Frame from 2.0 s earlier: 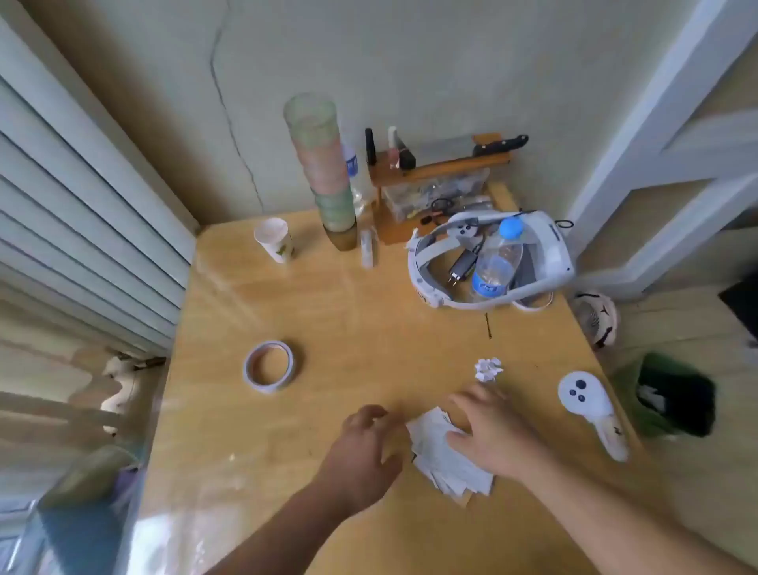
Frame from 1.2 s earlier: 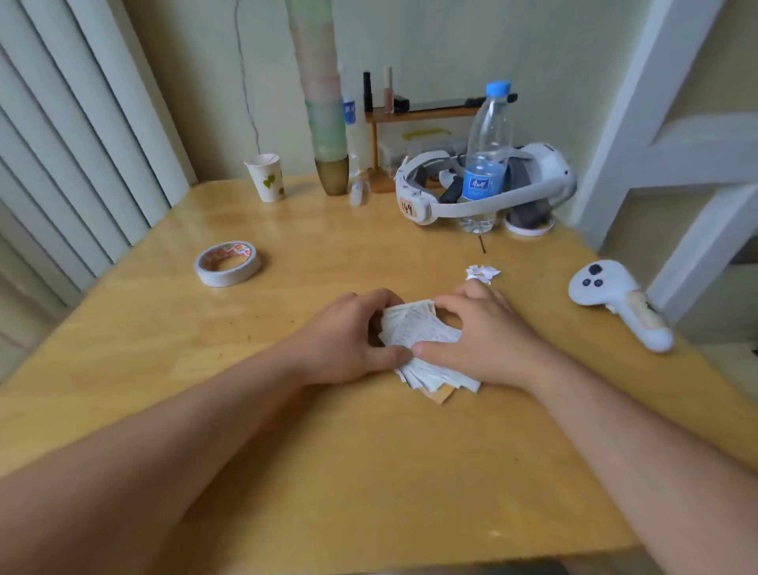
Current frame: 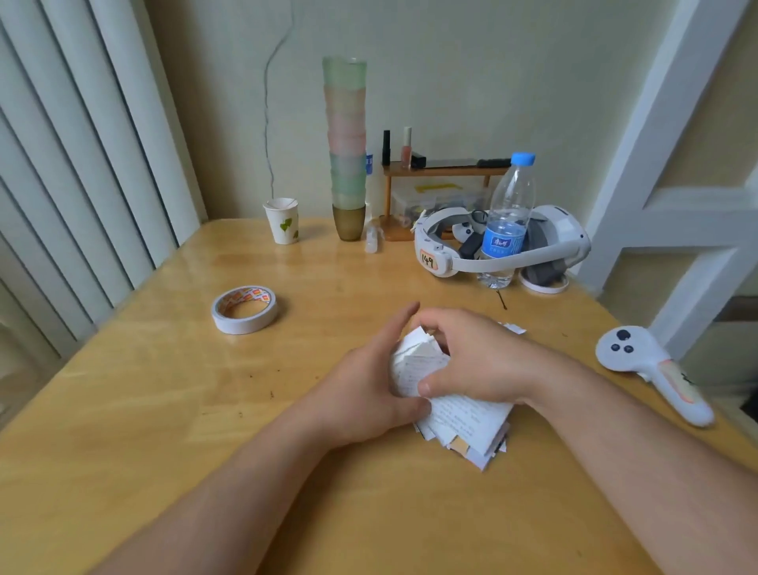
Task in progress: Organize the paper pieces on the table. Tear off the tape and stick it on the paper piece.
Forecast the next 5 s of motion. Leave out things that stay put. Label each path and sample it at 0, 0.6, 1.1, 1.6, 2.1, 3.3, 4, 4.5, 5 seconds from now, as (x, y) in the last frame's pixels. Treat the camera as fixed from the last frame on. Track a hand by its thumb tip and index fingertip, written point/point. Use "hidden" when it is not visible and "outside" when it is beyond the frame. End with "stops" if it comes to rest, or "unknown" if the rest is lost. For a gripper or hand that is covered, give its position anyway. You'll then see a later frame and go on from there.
roll of white double-sided tape: (244, 309) (244, 309) (244, 309) (244, 309) (244, 309) (337, 327) (350, 313) (336, 322) (331, 325)
stack of printed paper pieces: (448, 397) (385, 317) (384, 289) (379, 298) (403, 333) (364, 354) stops
colorful photo paper piece: hidden (469, 427) (470, 426) (431, 389) (402, 396) stops
blank white paper piece: hidden (457, 381) (465, 372) (457, 381) (450, 355) hidden hidden hidden hidden
left hand: (426, 403)/(418, 298) (380, 352)/(359, 313) (385, 310)/(353, 272) (385, 325)/(348, 265) (387, 350)/(384, 309) (338, 349)/(340, 337) (352, 334)/(346, 332) (345, 329)/(358, 319) (347, 319)/(349, 311)
right hand: (414, 391)/(406, 344) (452, 430)/(464, 373) (440, 396)/(432, 355) (479, 410)/(428, 372) (482, 316)/(464, 298) (367, 326)/(359, 300) (362, 332)/(366, 332) (361, 323)/(361, 315) (367, 317)/(361, 319)

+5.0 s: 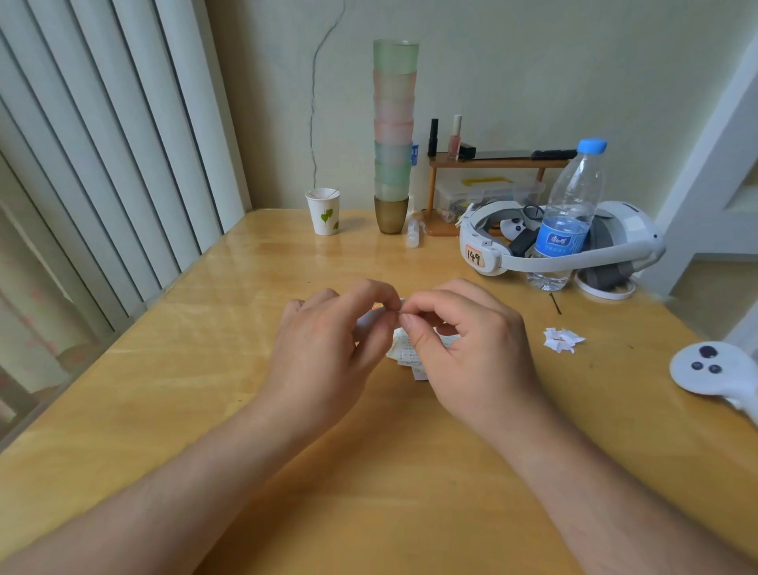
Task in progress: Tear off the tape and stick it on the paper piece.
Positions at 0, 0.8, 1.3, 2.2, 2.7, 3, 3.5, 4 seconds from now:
roll of white double-sided tape: (373, 319) (401, 338) (353, 302) (295, 340) stops
small piece of tape: hidden hidden hidden (420, 314) (407, 289) (406, 292) (403, 300) (411, 302)
left hand: (391, 314)/(394, 305) (405, 305)/(406, 318) (346, 274)/(352, 286) (359, 349)/(355, 313) (384, 287)/(412, 297) (402, 303)/(412, 297) (393, 302)/(404, 305) (366, 285)/(420, 309)
right hand: (412, 313)/(406, 314) (416, 305)/(412, 314) (399, 318)/(402, 324) (416, 307)/(421, 306) (412, 293)/(414, 286) (404, 300)/(398, 291) (417, 285)/(409, 287) (423, 293)/(417, 299)

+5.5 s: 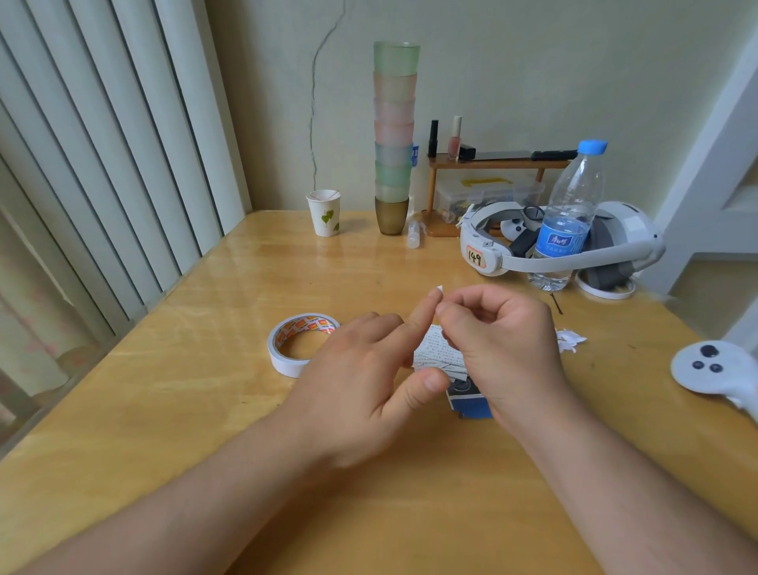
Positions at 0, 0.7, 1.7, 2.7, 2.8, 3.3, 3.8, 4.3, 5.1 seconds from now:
small piece of tape: (439, 290) (439, 289) (432, 303) (440, 288) (441, 288) (436, 295) (426, 302) (432, 295) (430, 304)
left hand: (442, 363)/(436, 290) (439, 350)/(444, 298) (404, 291)/(444, 322) (432, 353)/(441, 282) (435, 355)/(441, 283) (423, 355)/(449, 295) (414, 321)/(442, 303) (417, 324)/(438, 289) (414, 319)/(438, 291)

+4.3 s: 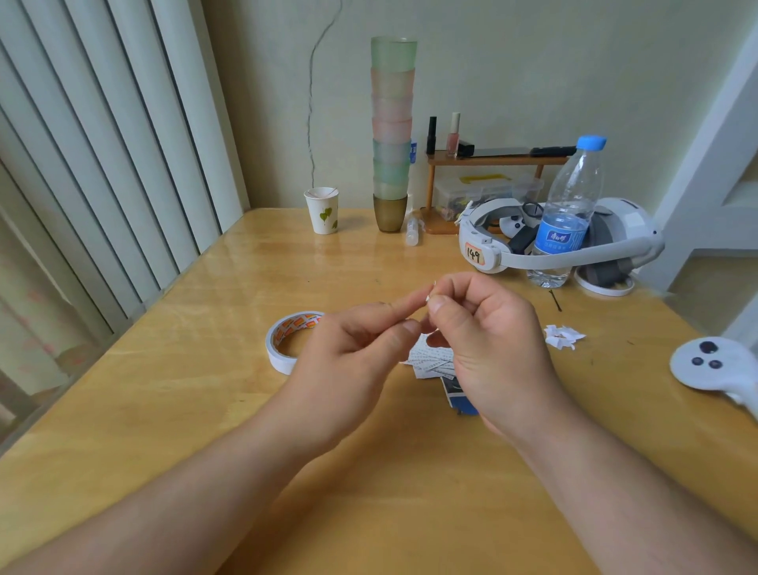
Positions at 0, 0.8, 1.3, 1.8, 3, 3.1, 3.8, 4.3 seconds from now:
small piece of tape: (430, 292) (428, 301) (428, 302) (433, 308) (434, 303) (432, 303) (431, 299) (429, 296)
right hand: (424, 299)/(426, 308) (436, 291)/(431, 308) (426, 303)/(427, 312) (429, 312)/(432, 316) (426, 308)/(426, 314) (426, 307)/(428, 313) (421, 309)/(428, 323) (435, 279)/(439, 306)

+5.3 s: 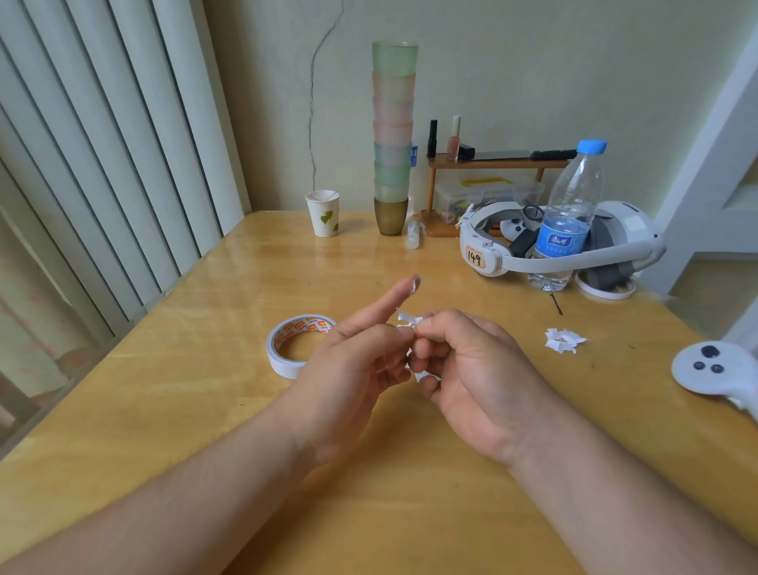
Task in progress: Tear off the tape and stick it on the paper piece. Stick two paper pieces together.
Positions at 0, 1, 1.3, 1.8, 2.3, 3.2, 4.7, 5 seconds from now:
white paper piece with printed text: hidden (464, 351) (452, 347) (469, 347) (466, 326) (467, 349) (485, 332) (480, 336)
left hand: (414, 336)/(427, 285) (411, 307)/(432, 287) (389, 304)/(422, 293) (376, 297)/(420, 284) (381, 299)/(432, 286) (451, 375)/(456, 331) (457, 380)/(461, 289) (447, 331)/(410, 266)
right hand: (411, 328)/(417, 332) (571, 320)/(587, 332) (458, 339)/(464, 332) (466, 342)/(475, 332) (467, 316)/(460, 317) (468, 322)/(437, 331) (479, 326)/(447, 311) (471, 339)/(444, 324)

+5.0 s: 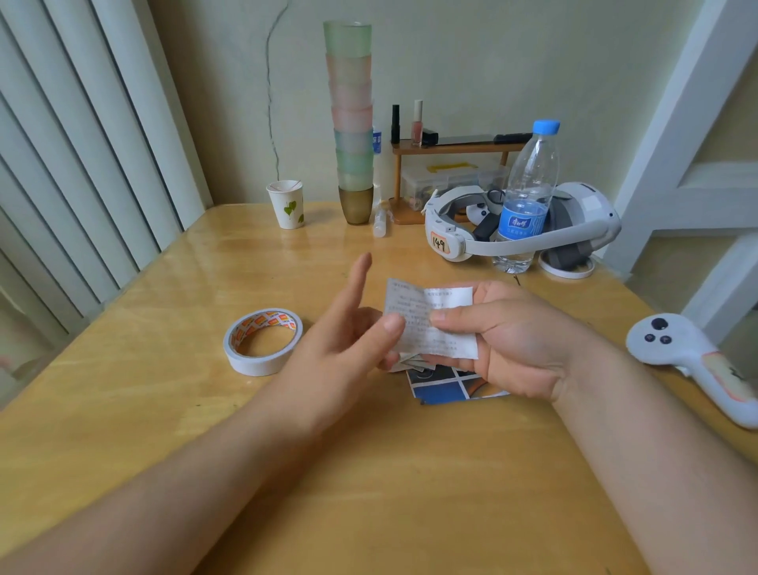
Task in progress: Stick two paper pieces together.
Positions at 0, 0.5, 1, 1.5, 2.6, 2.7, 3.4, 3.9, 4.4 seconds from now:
white paper piece with printed text: (431, 320) (419, 323) (348, 282) (355, 280) (402, 266) (404, 265) (402, 301) stops
white paper piece with printed text: hidden hidden (414, 331) (417, 342) (393, 307) (395, 306) (404, 303) stops
left hand: (398, 317)/(364, 253) (392, 325)/(389, 333) (327, 283)/(336, 277) (334, 284)/(343, 282) (360, 299)/(382, 291) (362, 299)/(386, 291) (356, 301)/(389, 297) (367, 299)/(389, 299) (367, 300)/(391, 301)
right hand: (428, 324)/(401, 311) (428, 325)/(405, 310) (415, 317)/(426, 314) (416, 333)/(435, 324) (415, 301)/(408, 300) (416, 299)/(413, 302) (423, 293)/(425, 296) (417, 292)/(423, 301) (418, 296)/(441, 293)

